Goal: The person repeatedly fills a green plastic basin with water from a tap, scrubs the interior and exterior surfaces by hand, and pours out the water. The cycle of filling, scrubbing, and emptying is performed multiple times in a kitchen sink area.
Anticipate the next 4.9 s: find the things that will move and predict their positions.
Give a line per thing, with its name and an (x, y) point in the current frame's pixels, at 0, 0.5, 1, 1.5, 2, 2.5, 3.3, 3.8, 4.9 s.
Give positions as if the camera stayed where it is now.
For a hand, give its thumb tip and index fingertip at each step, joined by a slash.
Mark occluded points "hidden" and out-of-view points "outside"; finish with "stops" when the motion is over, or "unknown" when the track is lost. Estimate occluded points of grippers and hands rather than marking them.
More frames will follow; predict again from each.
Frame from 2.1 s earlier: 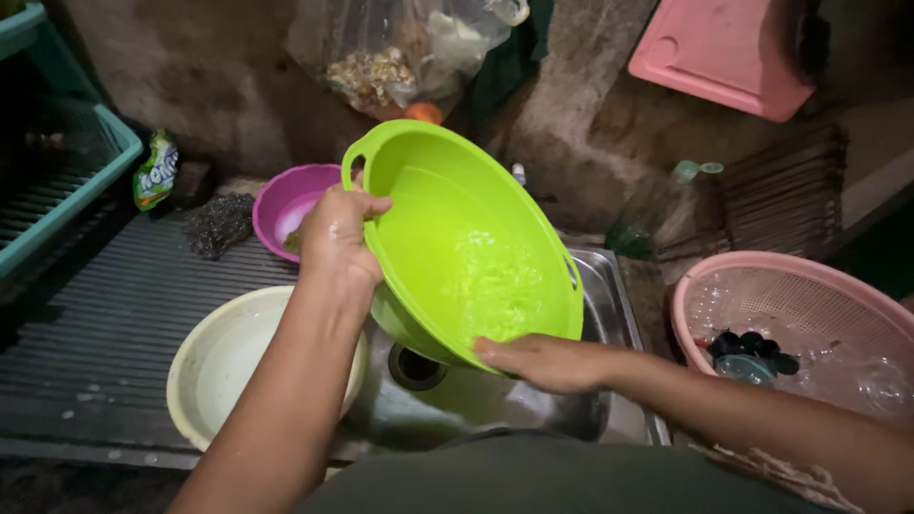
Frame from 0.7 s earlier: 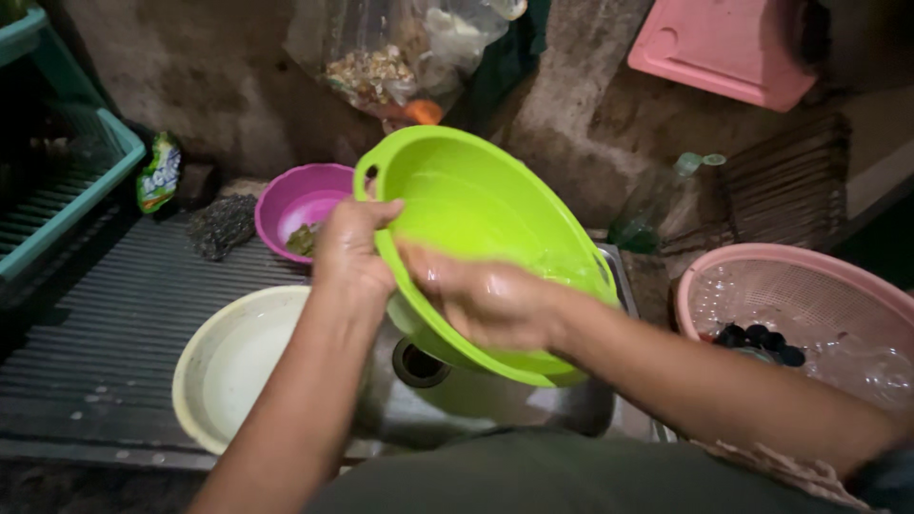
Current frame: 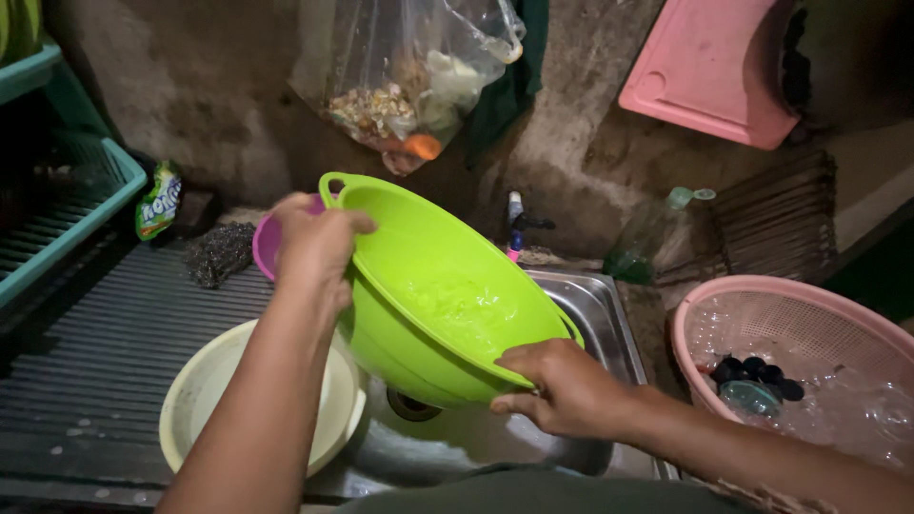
green plastic basin: (446, 293) (448, 273) (442, 291) (452, 304) (470, 292) (497, 321) (503, 341) (449, 352) (451, 367)
left hand: (367, 226)/(324, 201) (427, 300)/(340, 247) (362, 260)/(341, 194) (375, 253)/(360, 193) (380, 261)/(367, 208) (384, 297)/(382, 276) (441, 268)/(449, 287) (370, 300)/(387, 312) (378, 340)/(391, 354)
right hand: (501, 410)/(505, 389) (448, 383)/(464, 366) (464, 351)/(450, 344) (451, 353)/(451, 360) (425, 310)/(387, 320) (552, 368)/(526, 342) (547, 264)/(535, 209) (530, 282)/(531, 270) (527, 252)/(538, 243)

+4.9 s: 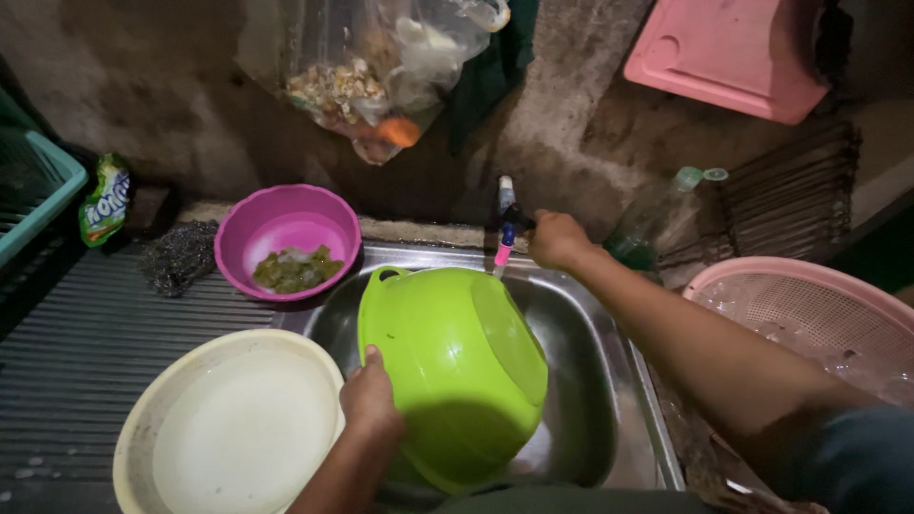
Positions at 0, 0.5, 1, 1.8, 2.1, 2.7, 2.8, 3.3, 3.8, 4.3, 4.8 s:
green plastic basin: (451, 371) (471, 372) (470, 373) (447, 362) (456, 361) (455, 364) (456, 360) (469, 348) (477, 357) (484, 366) (482, 355)
left hand: (369, 348)/(385, 359) (390, 342)/(403, 359) (392, 330)/(404, 347) (375, 313)/(390, 324) (378, 313)/(395, 326) (378, 319)/(397, 328) (381, 323)/(400, 328) (387, 332)/(396, 341) (386, 339)/(401, 342) (399, 321)/(406, 333) (425, 286)/(425, 299)
right hand: (528, 237)/(540, 225) (513, 301)/(523, 283) (512, 299)/(507, 276) (540, 220)/(539, 209) (538, 219)/(536, 209) (536, 220)/(536, 209) (536, 226)/(537, 208) (533, 261)/(543, 257) (540, 283)/(544, 283) (518, 286)/(527, 273) (542, 274)/(544, 275)

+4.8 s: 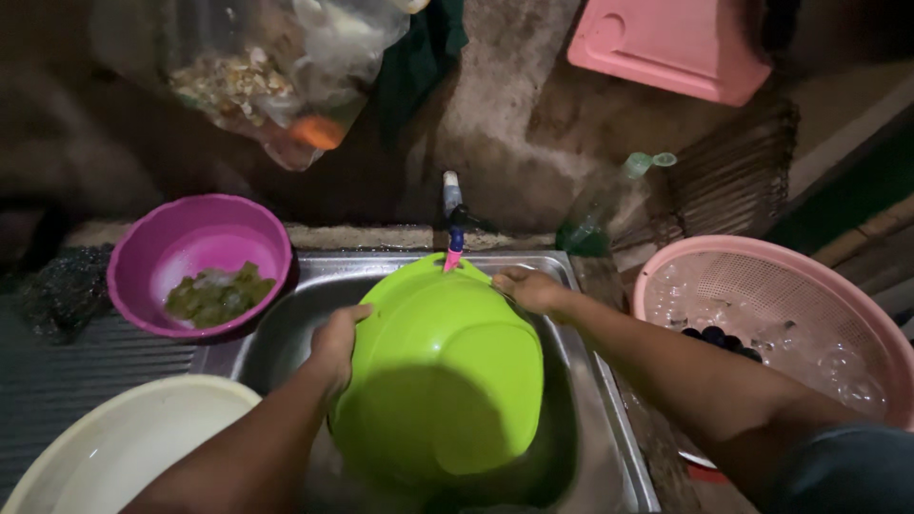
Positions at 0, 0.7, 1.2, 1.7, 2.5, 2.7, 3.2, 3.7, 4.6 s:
green plastic basin: (437, 374) (459, 379) (472, 363) (487, 366) (448, 362) (439, 355) (452, 403) stops
left hand: (367, 307)/(369, 320) (418, 281)/(401, 279) (466, 331)/(436, 289) (481, 398)/(462, 346) (423, 395)/(389, 355) (414, 390)/(377, 354) (386, 298)/(359, 279) (428, 295)/(414, 297) (416, 301)/(420, 290)
right hand: (495, 279)/(498, 277) (535, 303)/(523, 321) (567, 343)/(542, 354) (583, 373)/(564, 383) (544, 340)/(515, 350) (534, 326)/(508, 334) (533, 330)/(513, 343) (527, 313)/(510, 315) (526, 310)/(508, 318)

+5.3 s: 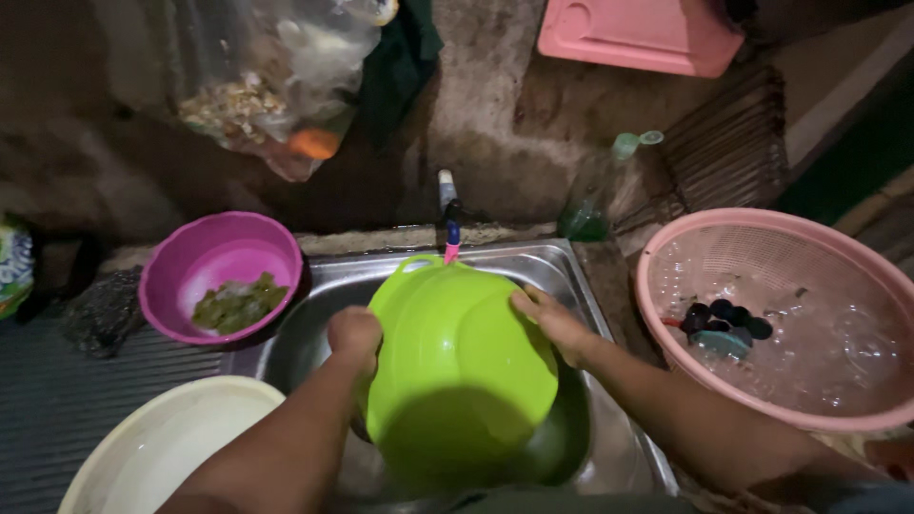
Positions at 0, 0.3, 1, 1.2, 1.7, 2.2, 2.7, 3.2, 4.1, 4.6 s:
green plastic basin: (460, 371) (459, 377) (455, 373) (454, 373) (443, 379) (437, 372) (437, 368) (438, 367) (439, 398) (441, 393)
left hand: (370, 319)/(378, 323) (360, 345)/(366, 348) (349, 397)/(364, 405) (346, 395)/(363, 405) (330, 391)/(350, 405) (328, 399)/(353, 402) (328, 399)/(354, 402) (326, 392)/(356, 392) (378, 367)/(340, 404) (405, 366)/(353, 369)
right hand: (513, 296)/(511, 292) (489, 322)/(511, 280) (430, 330)/(442, 285) (437, 311)/(460, 277) (424, 312)/(443, 274) (423, 320)/(433, 283) (408, 329)/(411, 291) (402, 329)/(402, 291) (484, 368)/(509, 322) (491, 361)/(507, 315)

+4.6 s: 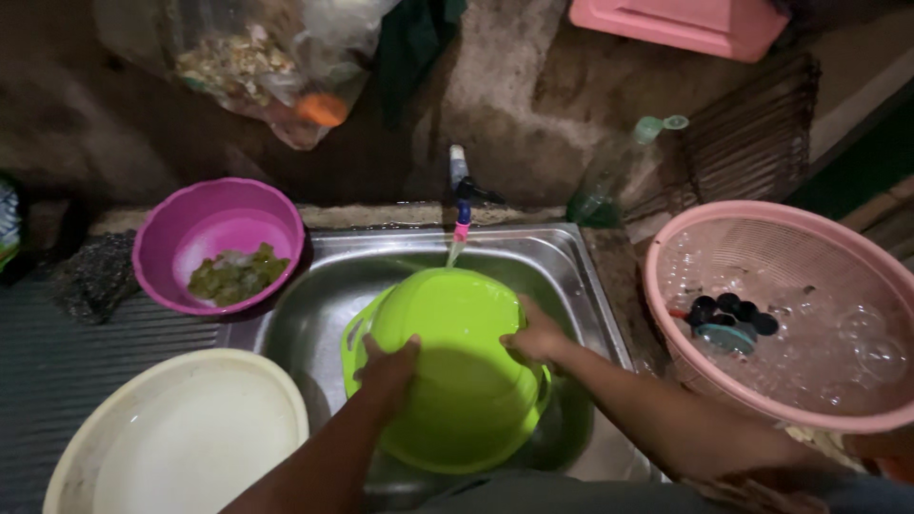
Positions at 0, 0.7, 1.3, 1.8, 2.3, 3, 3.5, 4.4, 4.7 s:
green plastic basin: (448, 368) (447, 309) (446, 315) (433, 317) (429, 324) (438, 334) (439, 335) stops
left hand: (414, 341)/(360, 340) (432, 363)/(375, 301) (429, 367)/(459, 262) (419, 370)/(442, 270) (424, 380)/(440, 279) (435, 387)/(450, 282) (437, 389)/(450, 283) (447, 372)/(459, 280) (442, 377)/(456, 286)
right hand: (500, 339)/(518, 294) (502, 320)/(510, 277) (463, 262)/(477, 245) (457, 273)/(464, 261) (442, 273)/(449, 269) (503, 198)/(512, 186) (499, 197)/(501, 191) (475, 263)/(497, 265) (459, 259)/(479, 253)

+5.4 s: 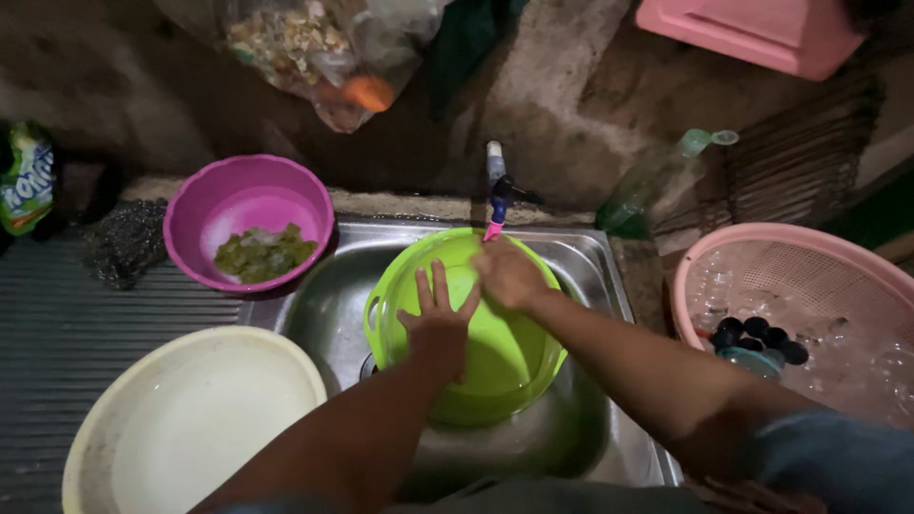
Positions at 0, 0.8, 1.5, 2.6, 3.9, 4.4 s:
left hand: (463, 379)/(477, 283) (459, 378)/(469, 280) (427, 342)/(459, 276) (439, 356)/(455, 287) (449, 335)/(459, 291) (444, 336)/(461, 284)
right hand: (471, 260)/(478, 251) (478, 310)/(487, 268) (494, 339)/(490, 301) (482, 265)/(497, 248) (460, 276)/(463, 262) (477, 268)/(481, 242)

